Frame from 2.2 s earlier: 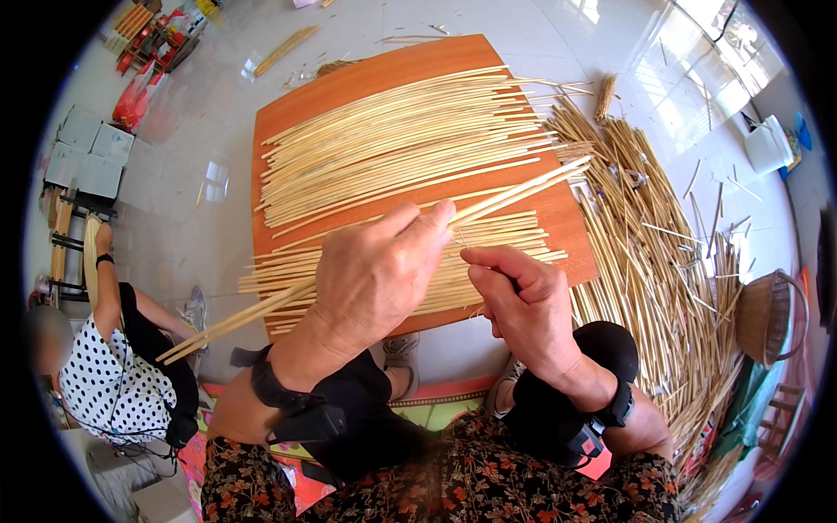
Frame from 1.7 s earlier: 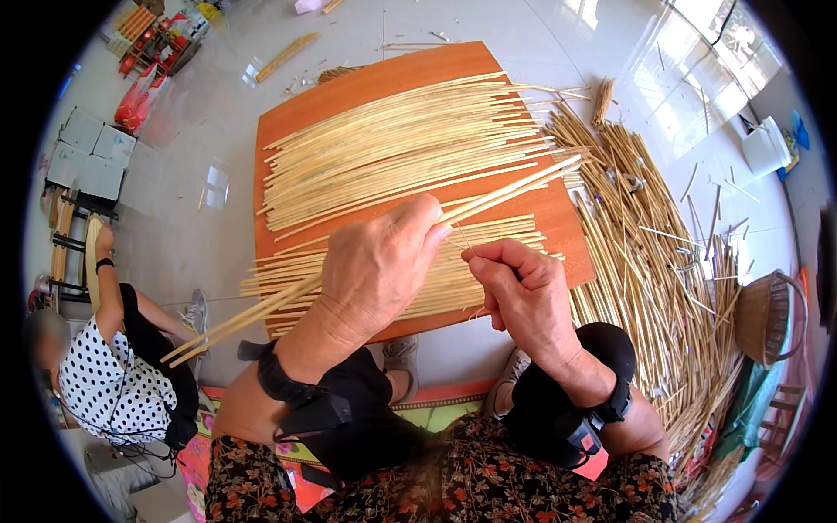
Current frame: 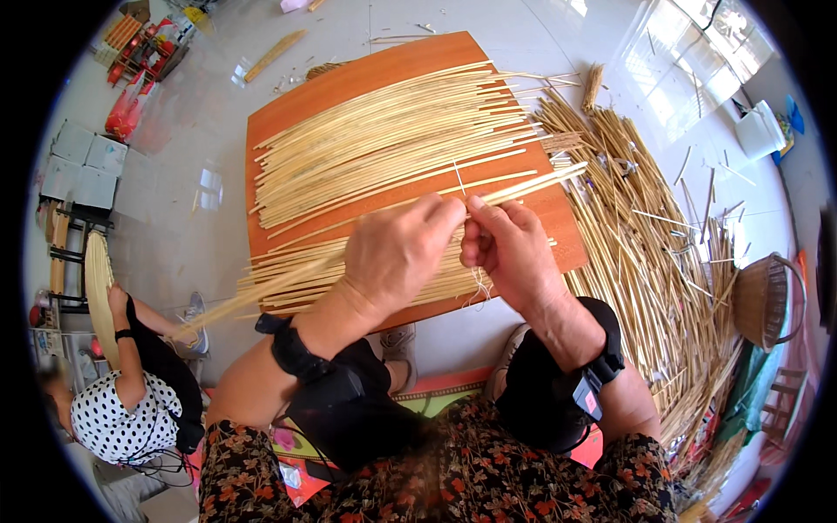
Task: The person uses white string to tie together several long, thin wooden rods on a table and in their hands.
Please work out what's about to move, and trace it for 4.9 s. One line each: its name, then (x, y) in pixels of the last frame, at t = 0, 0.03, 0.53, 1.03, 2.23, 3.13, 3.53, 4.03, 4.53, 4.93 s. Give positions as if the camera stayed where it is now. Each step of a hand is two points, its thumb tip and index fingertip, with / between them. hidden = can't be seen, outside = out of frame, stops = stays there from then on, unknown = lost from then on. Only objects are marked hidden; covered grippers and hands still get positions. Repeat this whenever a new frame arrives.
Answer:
pair of long thin wooden rods: (386, 237) (386, 234) (357, 195) (385, 194) (396, 199) (393, 204) (390, 214) (388, 220) (386, 225) (385, 229)
white string with needle: (480, 282) (483, 277) (455, 241) (465, 213) (450, 217) (450, 208) (451, 178) (457, 177) (451, 180) (452, 185)
left hand: (447, 221)/(445, 221) (443, 215)/(441, 216) (416, 188)/(413, 188) (447, 200)/(440, 196) (442, 207)/(437, 202) (439, 207)/(435, 202) (432, 209)/(428, 208) (429, 215)/(423, 214) (417, 219)/(426, 211) (416, 228)/(428, 216)
right hand: (477, 203)/(471, 218) (475, 205)/(472, 217) (445, 175)/(450, 172) (459, 43)/(469, 54) (463, 181)/(464, 190) (459, 189)/(463, 196) (472, 142)/(467, 153) (488, 134)/(481, 144) stops

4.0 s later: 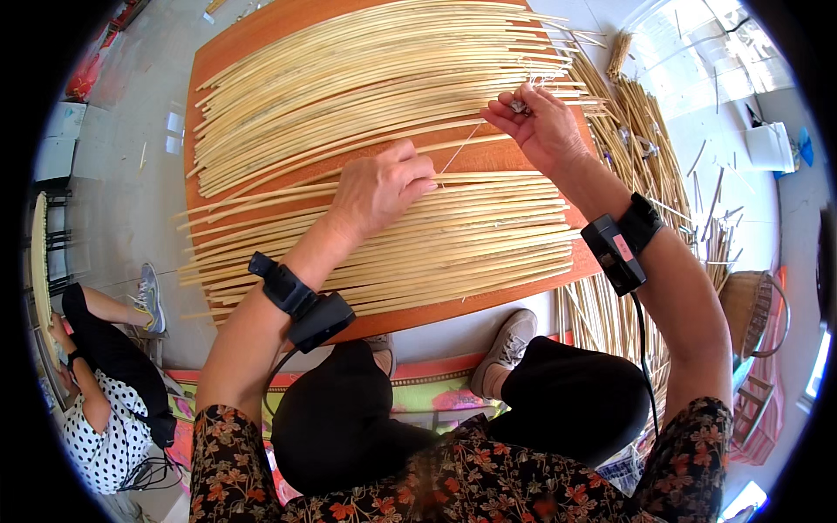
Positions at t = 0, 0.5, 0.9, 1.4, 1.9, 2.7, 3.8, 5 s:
white string with needle: (472, 133) (464, 137) (465, 144) (480, 141) (456, 358) (488, 323) (488, 315) (477, 395)
left hand: (431, 185)/(423, 181) (415, 189)/(428, 179) (413, 202)/(431, 187) (418, 210)/(433, 192) (416, 208)/(433, 191) (385, 136)/(389, 128) (384, 129)/(378, 124) (331, 120)/(333, 137)
right hand: (525, 84)/(512, 95) (516, 84)/(505, 94) (522, 83)/(513, 93) (542, 77)/(539, 99) (537, 469)/(539, 464) (490, 454)/(479, 441) (481, 439)/(468, 425) (491, 392)/(489, 375)

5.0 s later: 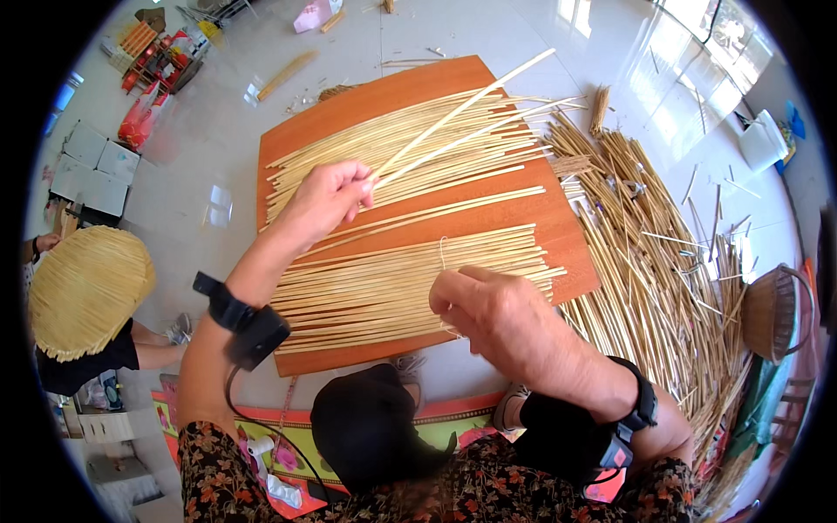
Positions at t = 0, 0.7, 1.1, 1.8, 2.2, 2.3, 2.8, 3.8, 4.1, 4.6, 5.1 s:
pair of long thin wooden rods: (374, 182) (417, 268) (422, 261) (423, 256) (420, 228) (403, 202) (359, 218) (427, 204) (430, 205) (410, 202) (371, 195)
white string with needle: (446, 320) (473, 348) (473, 341) (474, 353) (472, 338) (465, 335) (458, 327) (478, 330) (477, 330) (466, 324) (473, 307)
left hand: (370, 185)/(371, 195) (324, 336)/(344, 335) (328, 335)/(345, 334) (311, 318)/(323, 316) (326, 289)/(321, 257) (364, 293)/(364, 257) (362, 222)/(383, 208) (349, 206)/(359, 207) (351, 205)/(361, 207) (335, 207)/(346, 209) (294, 208)/(309, 214)
right hand: (455, 318)/(452, 306) (459, 238)/(443, 255) (442, 252)/(424, 262) (420, 278)/(402, 279) (488, 208)/(471, 214) (524, 191)/(505, 193) (552, 207)/(542, 209) (548, 192)/(531, 189) (541, 193)/(527, 197) (553, 186)/(545, 191) (580, 187)/(572, 188)

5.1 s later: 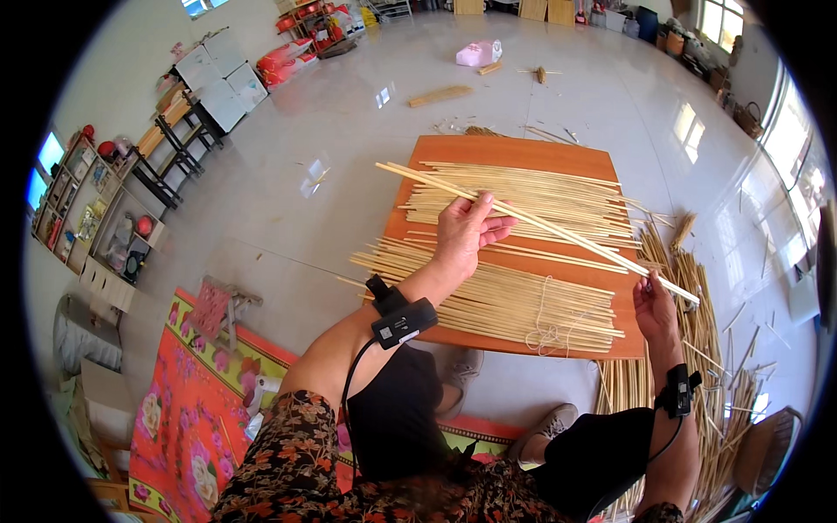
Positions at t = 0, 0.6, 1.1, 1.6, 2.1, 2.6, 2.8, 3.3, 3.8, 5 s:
pair of long thin wooden rods: (527, 217) (524, 212) (517, 189) (512, 208) (573, 229) (581, 237) (580, 238) (572, 229) (555, 234) (585, 243)
white string with needle: (547, 339) (547, 337) (548, 335) (547, 333) (571, 336) (579, 341) (576, 341) (552, 335) (550, 338) (559, 335)
left hand: (489, 195)/(491, 205) (473, 185)/(479, 187) (469, 168)/(477, 161) (479, 206)/(488, 202) (437, 200)/(445, 196) (433, 205)/(440, 204) (436, 207)/(445, 205) (511, 201)/(515, 200) (524, 214)/(532, 216) (512, 206)/(517, 209)
right hand: (655, 274)/(649, 273) (654, 271)/(648, 272) (654, 269)/(650, 270) (654, 271)/(651, 277) (657, 251)/(654, 253) (653, 253)/(646, 255) (653, 251)/(645, 255) (667, 268)/(663, 270) (664, 281)/(661, 284) (657, 267)/(648, 267)

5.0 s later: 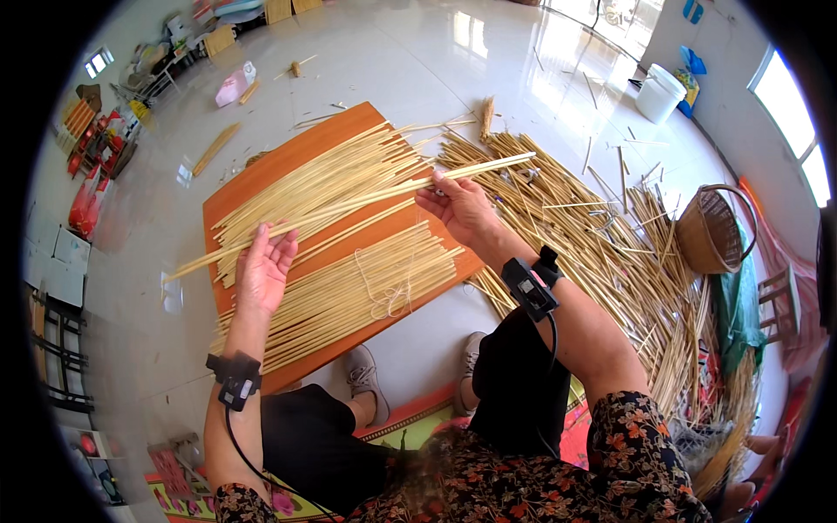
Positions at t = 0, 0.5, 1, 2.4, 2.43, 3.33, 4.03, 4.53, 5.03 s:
pair of long thin wooden rods: (347, 207) (348, 205) (342, 208) (309, 216) (308, 216) (323, 212) (329, 231) (337, 242) (335, 245)
left hand: (261, 227)/(271, 225) (260, 226)/(271, 224) (253, 229)/(262, 228) (260, 225)/(272, 226) (257, 224)/(270, 225) (242, 232)/(254, 229) (349, 222)/(345, 201) (368, 235)/(376, 211) (378, 233)/(378, 216)
right hand: (438, 173)/(430, 180) (445, 169)/(436, 177) (458, 161)/(450, 170) (465, 171)/(458, 171) (467, 171)/(460, 171) (461, 169)/(456, 174) (428, 183)/(422, 190) (414, 195)/(409, 205) (414, 197)/(409, 208)

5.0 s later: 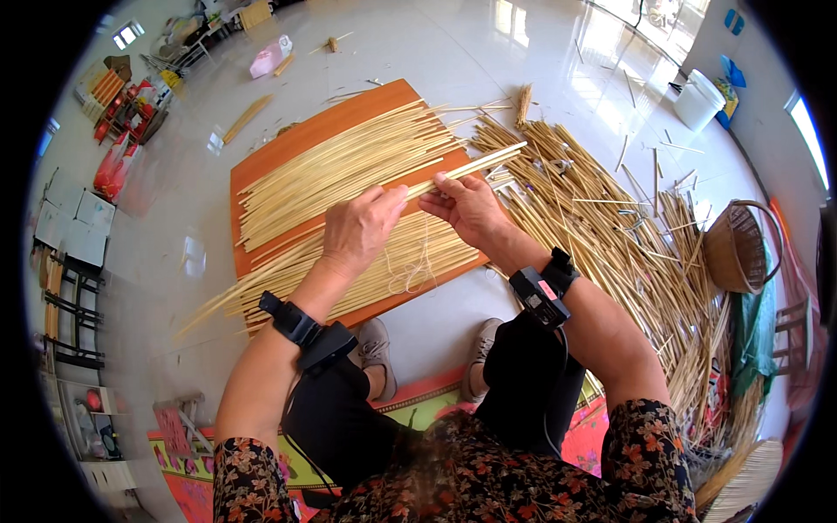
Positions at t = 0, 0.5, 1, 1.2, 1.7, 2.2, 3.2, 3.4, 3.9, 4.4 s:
pair of long thin wooden rods: (356, 216) (344, 224) (320, 226) (334, 231) (346, 230) (341, 235) (337, 235) (331, 226) (307, 193) (315, 198)
white string with needle: (412, 275) (411, 276) (390, 264) (387, 253) (395, 270) (406, 287) (404, 289) (396, 278) (375, 247) (379, 249)
left hand: (400, 207)/(402, 190) (396, 206)/(395, 190) (358, 219)/(359, 210) (363, 227)/(364, 219) (368, 229)/(370, 221) (368, 231)/(371, 224) (375, 227)/(365, 230) (369, 221)/(360, 224) (343, 178)/(330, 185) (348, 179)/(338, 185)
right hand: (440, 174)/(434, 185) (437, 179)/(432, 190) (387, 334)/(362, 319) (394, 298)/(385, 285) (405, 247)/(405, 245) (432, 225)/(433, 222) (432, 228)/(433, 225) (424, 215)/(427, 212) (382, 190)/(387, 196) (391, 210)/(385, 201)

